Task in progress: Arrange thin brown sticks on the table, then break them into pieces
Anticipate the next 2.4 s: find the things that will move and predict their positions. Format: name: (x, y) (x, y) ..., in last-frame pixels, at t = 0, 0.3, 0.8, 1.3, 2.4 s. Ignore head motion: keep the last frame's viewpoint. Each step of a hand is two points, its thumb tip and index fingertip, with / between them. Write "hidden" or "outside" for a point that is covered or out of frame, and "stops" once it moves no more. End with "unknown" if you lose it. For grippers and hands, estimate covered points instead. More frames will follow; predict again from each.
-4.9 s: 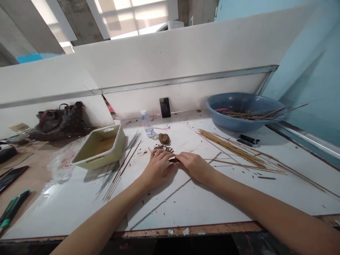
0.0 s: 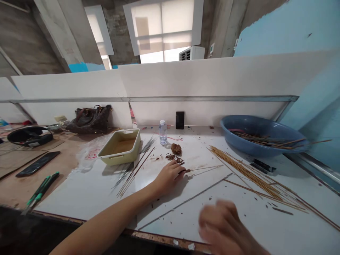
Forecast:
left hand: (185, 172)/(187, 173) (187, 173)/(188, 173) (189, 177)/(190, 174) stops
right hand: (201, 252)/(193, 230) (186, 173)/(186, 171) (191, 177)/(188, 175) stops

